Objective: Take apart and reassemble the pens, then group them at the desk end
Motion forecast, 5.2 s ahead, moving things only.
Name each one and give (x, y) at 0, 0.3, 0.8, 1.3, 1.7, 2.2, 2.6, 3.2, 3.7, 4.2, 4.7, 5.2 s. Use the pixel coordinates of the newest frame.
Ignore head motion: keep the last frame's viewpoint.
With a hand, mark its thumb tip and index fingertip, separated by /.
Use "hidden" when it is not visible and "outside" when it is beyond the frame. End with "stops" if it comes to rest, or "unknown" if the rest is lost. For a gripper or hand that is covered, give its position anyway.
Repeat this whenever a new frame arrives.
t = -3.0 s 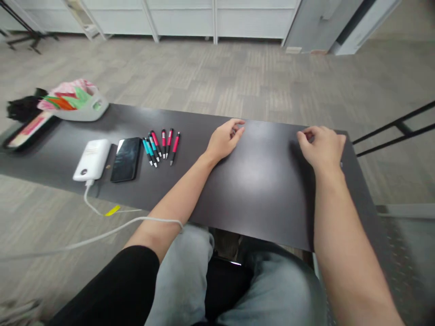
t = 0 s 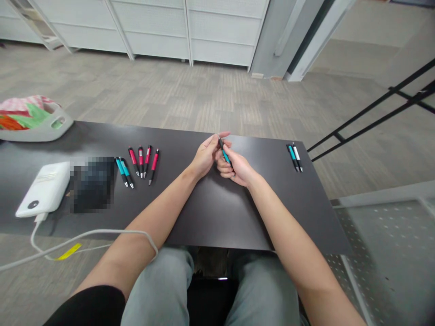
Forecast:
teal pen barrel: (226, 157) (224, 154) (227, 150) (227, 151) (231, 148) (242, 143) (232, 151) (226, 148) (224, 146) (225, 148) (229, 152) (230, 150)
black pen grip section: (222, 145) (221, 144) (222, 143) (220, 143) (224, 140) (237, 133) (226, 140) (218, 139) (217, 139) (218, 140) (219, 142) (209, 135)
silver pen tip cone: (220, 139) (219, 139) (217, 139) (216, 139) (210, 133) hidden hidden hidden hidden hidden hidden (212, 149)
left hand: (222, 129)/(228, 135) (220, 129)/(222, 139) (219, 128)/(221, 137) (219, 129)/(216, 137) (213, 130)/(211, 133) (211, 152)/(211, 150) (226, 135)/(225, 136) (224, 129)/(222, 138) (224, 130)/(219, 139) (227, 131)/(219, 140) (224, 129)/(217, 139) (210, 122)/(208, 129)
right hand: (217, 142)/(220, 158) (217, 143)/(223, 158) (220, 145)/(220, 153) (217, 146)/(221, 150) (224, 141)/(226, 149) (235, 135)/(238, 141) (225, 136)/(222, 150) (217, 144)/(214, 146) (216, 144)/(220, 150) (216, 145)/(221, 149) (217, 145)/(222, 149) (221, 144)/(225, 150)

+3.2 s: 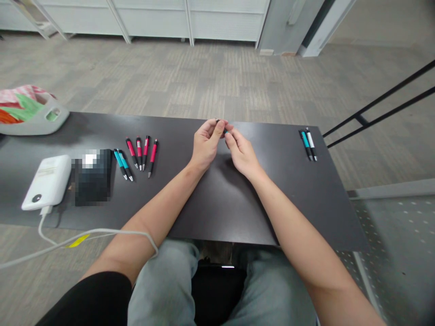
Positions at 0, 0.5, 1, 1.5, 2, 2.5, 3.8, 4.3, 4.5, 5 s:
teal pen barrel: (228, 136) (226, 134) (228, 136) (233, 141) (234, 138) (241, 133) (235, 139) (244, 133) stops
black pen grip section: (220, 126) (219, 126) (220, 127) (221, 129) (210, 121) (219, 143) stops
white ink refill: hidden hidden hidden hidden (224, 130) (234, 124) (228, 133) (236, 124) stops
small pen spring: hidden hidden hidden hidden (223, 127) (232, 122) (225, 132) hidden hidden hidden
left hand: (227, 114)/(224, 125) (227, 115)/(221, 126) (230, 116)/(221, 127) (227, 114)/(219, 127) (211, 106)/(209, 116) (226, 140)/(222, 134) (231, 126)/(220, 131) (230, 138)/(228, 136) (228, 144)/(229, 135) (226, 143)/(229, 134)
right hand: (218, 132)/(216, 134) (218, 132)/(223, 138) (217, 133)/(224, 138) (218, 133)/(225, 137) (224, 132)/(228, 138) (232, 125)/(237, 133) (224, 134)/(231, 140) (233, 125)/(240, 133) stops

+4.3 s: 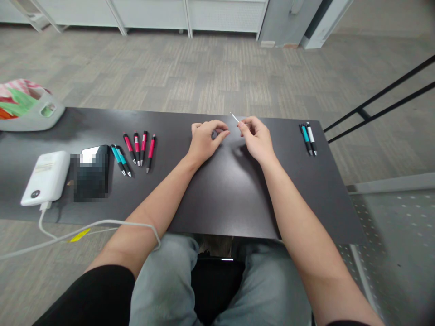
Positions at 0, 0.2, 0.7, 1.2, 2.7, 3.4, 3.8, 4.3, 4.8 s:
teal pen barrel: (243, 128) (244, 128) (242, 128) (235, 132) (237, 136) (238, 139) (240, 135) (240, 131) (244, 130)
white ink refill: (235, 119) (236, 119) (233, 120) (228, 126) (231, 131) (230, 137) stops
left hand: (229, 133)/(227, 131) (227, 139)/(228, 130) (225, 138)/(228, 129) (229, 118)/(225, 124) (216, 141)/(222, 132) (214, 132)/(215, 132) (215, 132)/(214, 131) (211, 124)/(211, 124) (211, 126)/(213, 126)
right hand: (232, 119)/(239, 128) (233, 119)/(239, 127) (231, 121)/(236, 129) (227, 127)/(230, 133) (230, 139)/(226, 137) (225, 139)/(224, 139) (227, 132)/(227, 130) (236, 130)/(236, 132) (240, 132)/(241, 129)

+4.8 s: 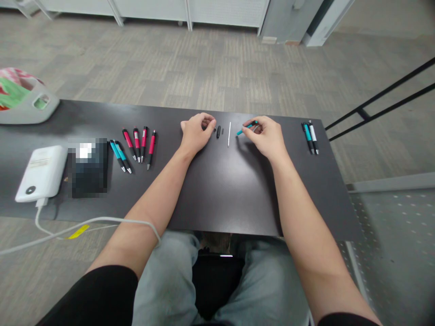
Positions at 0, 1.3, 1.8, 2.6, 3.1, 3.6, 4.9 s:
teal pen barrel: (246, 128) (239, 125) (239, 125) (238, 125) (239, 123) (257, 112) (240, 126)
white ink refill: (229, 134) (229, 134) (229, 134) (229, 134) (229, 132) (241, 142) (225, 123)
left hand: (213, 122)/(214, 122) (215, 128)/(215, 130) (215, 129)/(215, 130) (213, 133)/(216, 125) (230, 137)/(225, 135) (234, 143)/(230, 146) (219, 124)/(221, 123)
right hand: (242, 129)/(243, 127) (233, 133)/(234, 134) (230, 136)/(234, 131) (233, 135)/(235, 126) (232, 129)/(235, 126) (242, 111)/(249, 107) (235, 125)/(231, 124)

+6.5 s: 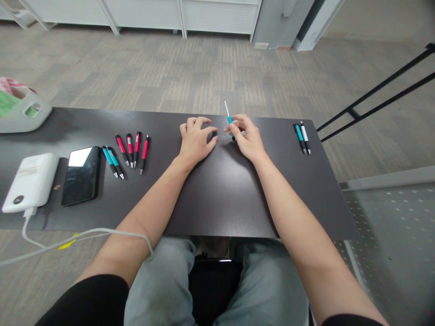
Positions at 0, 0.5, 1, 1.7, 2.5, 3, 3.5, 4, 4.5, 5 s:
black pen grip section: (213, 136) (213, 136) (213, 136) (213, 136) (213, 136) (213, 136) (217, 125) (199, 113) (200, 113) (208, 115)
white ink refill: (226, 109) (226, 108) (224, 110) (217, 122) (219, 124) (221, 119) (227, 113) (223, 116) (215, 123) (218, 123)
small pen spring: hidden hidden hidden (208, 115) (215, 121) (219, 116) (225, 110) (221, 112) (211, 120) (215, 120)
left hand: (216, 139)/(219, 135) (215, 139)/(218, 138) (219, 141)/(224, 140) (208, 110)/(202, 111) (217, 119)/(210, 112) (214, 138)/(214, 129) (217, 129)/(214, 127) (201, 102)/(199, 105) (198, 101)/(194, 105) (208, 104)/(200, 109)
right hand: (223, 122)/(223, 120) (222, 123)/(223, 121) (224, 125)/(226, 123) (221, 131)/(223, 130) (221, 133)/(223, 130) (221, 129)/(224, 128) (224, 125)/(229, 124) (223, 128)/(227, 126) (219, 135)/(222, 132) (221, 133)/(224, 131)

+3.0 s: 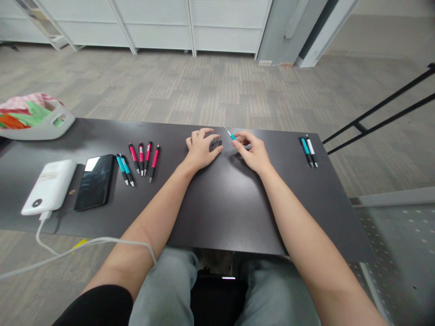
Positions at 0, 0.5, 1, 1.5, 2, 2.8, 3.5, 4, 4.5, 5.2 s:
black pen grip section: (220, 144) (224, 137) (208, 125) (209, 126) (216, 128) (225, 135) stops
left hand: (220, 148)/(221, 141) (223, 140)/(220, 139) (210, 116)/(208, 118) (207, 115)/(203, 119) (216, 118)/(208, 122) (227, 130)/(214, 133) (227, 133)/(216, 133) stops

